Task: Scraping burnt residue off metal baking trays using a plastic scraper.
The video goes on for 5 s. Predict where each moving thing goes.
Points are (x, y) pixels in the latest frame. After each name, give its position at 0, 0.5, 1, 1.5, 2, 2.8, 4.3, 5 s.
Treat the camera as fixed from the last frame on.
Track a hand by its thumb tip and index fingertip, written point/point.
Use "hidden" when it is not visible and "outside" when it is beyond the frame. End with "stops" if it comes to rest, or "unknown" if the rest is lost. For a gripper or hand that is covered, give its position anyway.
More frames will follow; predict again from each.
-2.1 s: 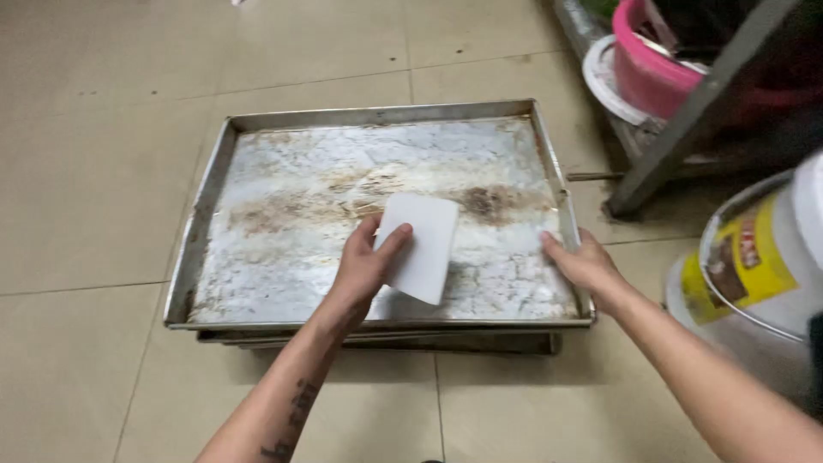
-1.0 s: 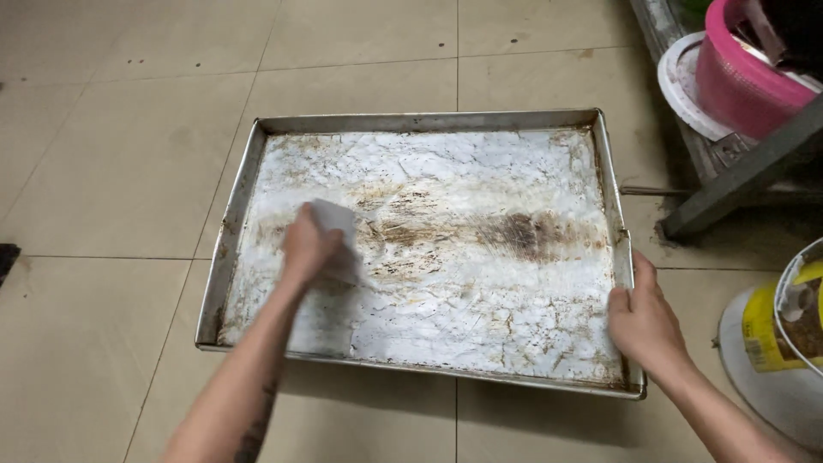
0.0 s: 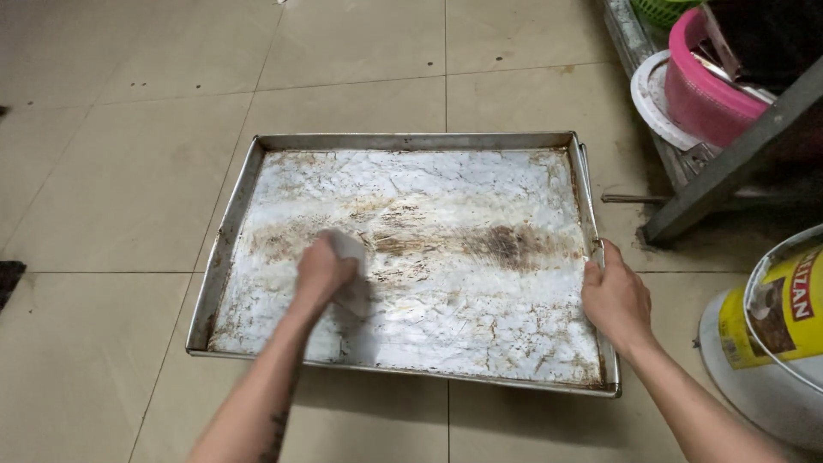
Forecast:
white plastic scraper: (347, 270) (378, 256) (350, 260) (386, 255) (496, 256) (486, 277) (489, 195) (547, 214)
metal baking tray with dark burnt streak: (411, 250) (413, 251) (410, 253) (408, 250) (405, 247) (406, 252) (409, 240) (435, 223)
left hand: (351, 262)/(334, 236) (375, 260)/(365, 239) (349, 252)/(341, 234) (391, 248)/(371, 221) (497, 250)/(486, 224) (483, 280)/(479, 249) (496, 190)/(495, 179) (541, 212)/(559, 205)
right hand: (590, 265)/(606, 242) (590, 265)/(605, 241) (590, 266)/(602, 242) (590, 265)/(605, 241) (592, 261)/(606, 240) (590, 265)/(604, 244) (600, 255)/(602, 256) (612, 246)/(605, 254)

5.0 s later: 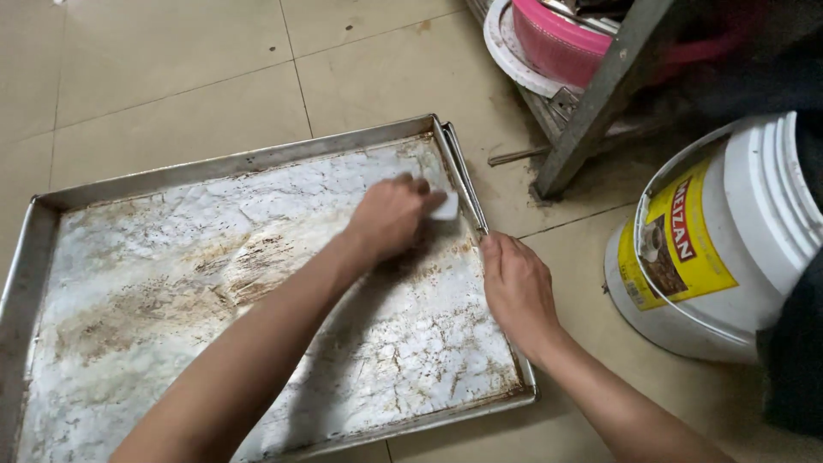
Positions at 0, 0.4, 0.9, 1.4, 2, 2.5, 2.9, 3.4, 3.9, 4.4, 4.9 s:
white plastic scraper: (424, 212) (411, 256) (439, 324) (372, 341) (469, 319) (465, 319) (479, 312) outside outside (10, 431) (37, 416)
metal baking tray with dark burnt streak: (260, 277) (261, 291) (259, 319) (265, 320) (254, 328) (252, 334) (272, 337) (272, 337) (272, 337) (254, 339) (250, 331)
left hand: (417, 212)/(434, 200) (412, 271)/(423, 245) (449, 337)/(445, 311) (373, 332)/(335, 302) (468, 307)/(443, 285) (456, 317)/(455, 296) (472, 310)/(472, 285) outside (775, 241)/(799, 195) outside (11, 414)/(2, 399)
right hand: (491, 237)/(490, 244) (493, 246)/(490, 259) (506, 246)/(495, 254) (514, 315)/(505, 305) (506, 313)/(500, 313) (522, 327)/(501, 319) (556, 347)/(529, 335) (568, 348)/(552, 350) (528, 318)/(520, 323) (482, 305)/(498, 294) (503, 334)/(493, 314)

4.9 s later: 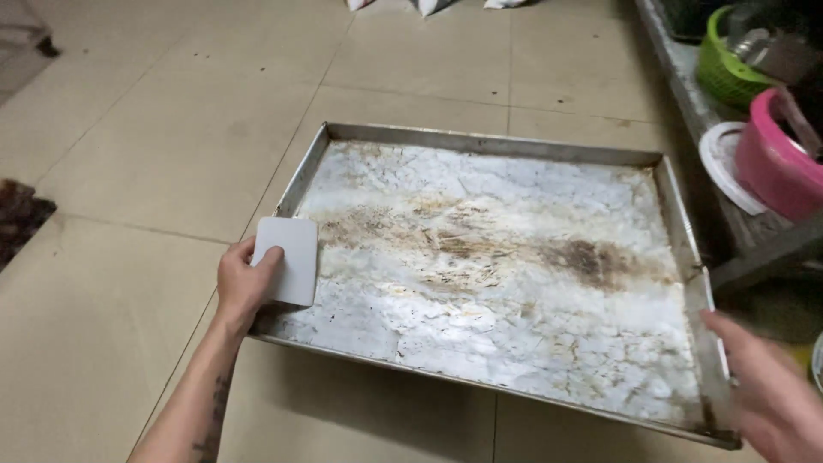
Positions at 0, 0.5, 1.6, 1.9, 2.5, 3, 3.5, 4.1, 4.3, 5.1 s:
white plastic scraper: (284, 261) (79, 460) outside (12, 383) (372, 255) (306, 275) (273, 268) (595, 305) (517, 275) (561, 249)
metal baking tray with dark burnt streak: (482, 255) (234, 281) (96, 352) (78, 323) stops
metal baking tray with orange-brown spots: hidden (472, 228) (472, 228) (472, 228) (472, 228) (463, 246) (480, 252) (473, 250) (470, 249) (465, 247)
left hand: (277, 250)/(267, 239) outside outside outside/(1, 397) (362, 247)/(356, 226) (300, 269)/(282, 260) (275, 258)/(250, 240) (583, 316)/(570, 280) (515, 282)/(494, 242) (553, 244)/(537, 229)
right hand: (715, 348)/(690, 332) (358, 187)/(365, 176) (200, 215)/(207, 217) (383, 187)/(383, 189) (681, 282)/(684, 277) (675, 279)/(676, 271) (667, 280)/(683, 271) (674, 285)/(684, 276) (685, 285)/(682, 276) (683, 282)/(683, 276)

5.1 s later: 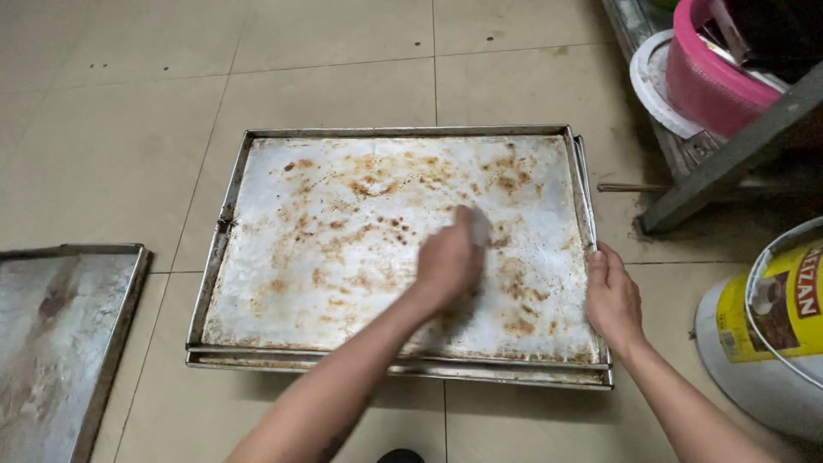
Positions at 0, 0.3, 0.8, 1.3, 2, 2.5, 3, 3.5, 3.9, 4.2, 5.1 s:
white plastic scraper: (476, 239) (231, 234) (433, 198) (377, 177) (256, 159) (471, 180) (350, 158) (397, 170) (438, 159) (525, 184) (556, 235)
metal baking tray with orange-brown spots: (403, 237) (408, 241) (405, 243) (406, 246) (417, 254) (409, 248) (403, 247) (396, 247) (386, 257) (379, 260) (373, 256)
left hand: (466, 237)/(453, 222) (236, 224)/(207, 214) (440, 204)/(427, 172) (380, 177)/(368, 152) (253, 151)/(226, 136) (476, 173)/(464, 149) (349, 147)/(319, 141) (400, 167)/(382, 141) (440, 152)/(425, 127) (523, 186)/(536, 169) (554, 242)/(566, 220)

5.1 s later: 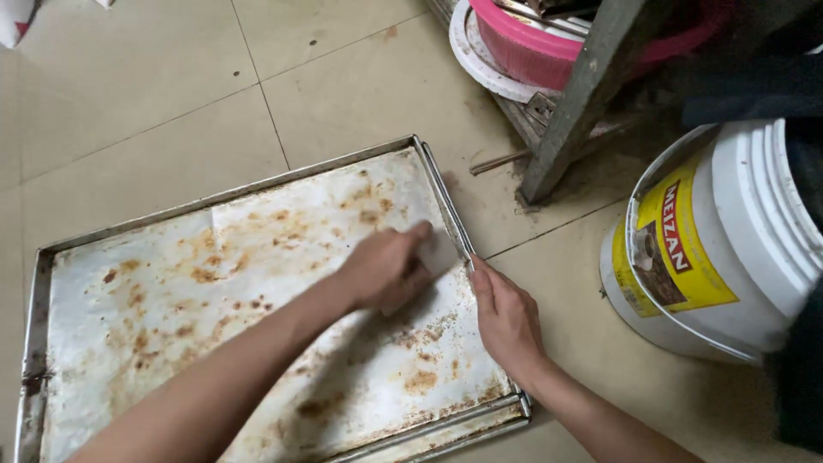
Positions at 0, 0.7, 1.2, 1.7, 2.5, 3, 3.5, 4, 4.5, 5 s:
white plastic scraper: (424, 264) (426, 297) (350, 175) (452, 294) (310, 361) (447, 359) (457, 330) (461, 349) (478, 318) outside
metal baking tray with orange-brown spots: (257, 337) (258, 349) (270, 341) (267, 349) (274, 360) (273, 352) (269, 367) (279, 377) (288, 365) (288, 365)
left hand: (423, 273)/(430, 242) (417, 296)/(414, 263) (355, 170)/(343, 148) (452, 302)/(439, 279) (308, 362)/(289, 326) (446, 354)/(421, 341) (454, 321)/(433, 297) (456, 347)/(444, 318) (465, 316)/(465, 287) outside
right hand: (479, 272)/(474, 257) (484, 274)/(480, 258) (486, 273)/(480, 257) (491, 270)/(479, 259) (495, 327)/(491, 304) (495, 315)/(487, 319) (494, 319)/(490, 324) (501, 317)/(493, 322) (519, 322)/(493, 316) (557, 344)/(550, 305)

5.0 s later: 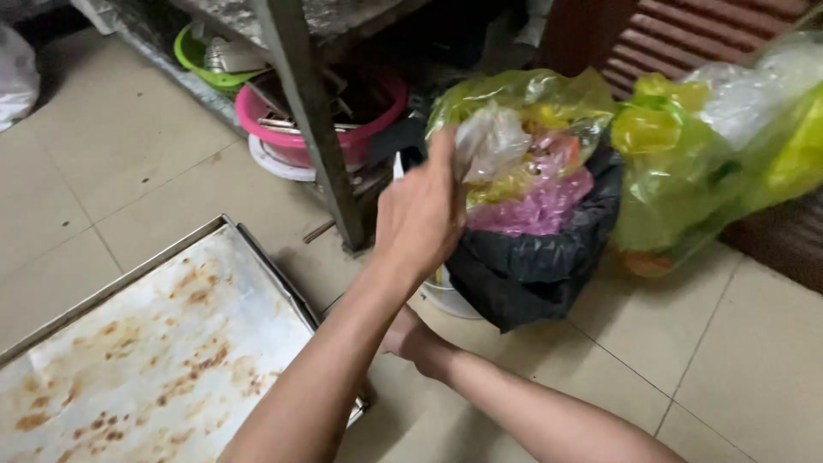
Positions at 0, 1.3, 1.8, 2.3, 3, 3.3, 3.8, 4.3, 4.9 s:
white plastic scraper: (458, 157) (452, 293) (74, 447) (92, 444) outside outside (137, 462) (45, 435) outside
metal baking tray with orange-brown spots: (135, 386) (135, 386) (135, 386) (42, 444) (69, 459) (51, 461) outside (40, 452) (61, 445)
left hand: (444, 162)/(420, 115) (394, 316)/(449, 268) (66, 444)/(49, 424) (80, 450)/(68, 440) outside outside outside/(128, 458) (47, 444)/(35, 439) outside
right hand: (364, 332)/(356, 308) (368, 342)/(363, 333) (332, 326)/(331, 308) (310, 321)/(311, 306) (317, 319)/(320, 306) (313, 322)/(315, 305) (314, 323)/(326, 314) (303, 315)/(320, 309) (314, 315)/(329, 310)

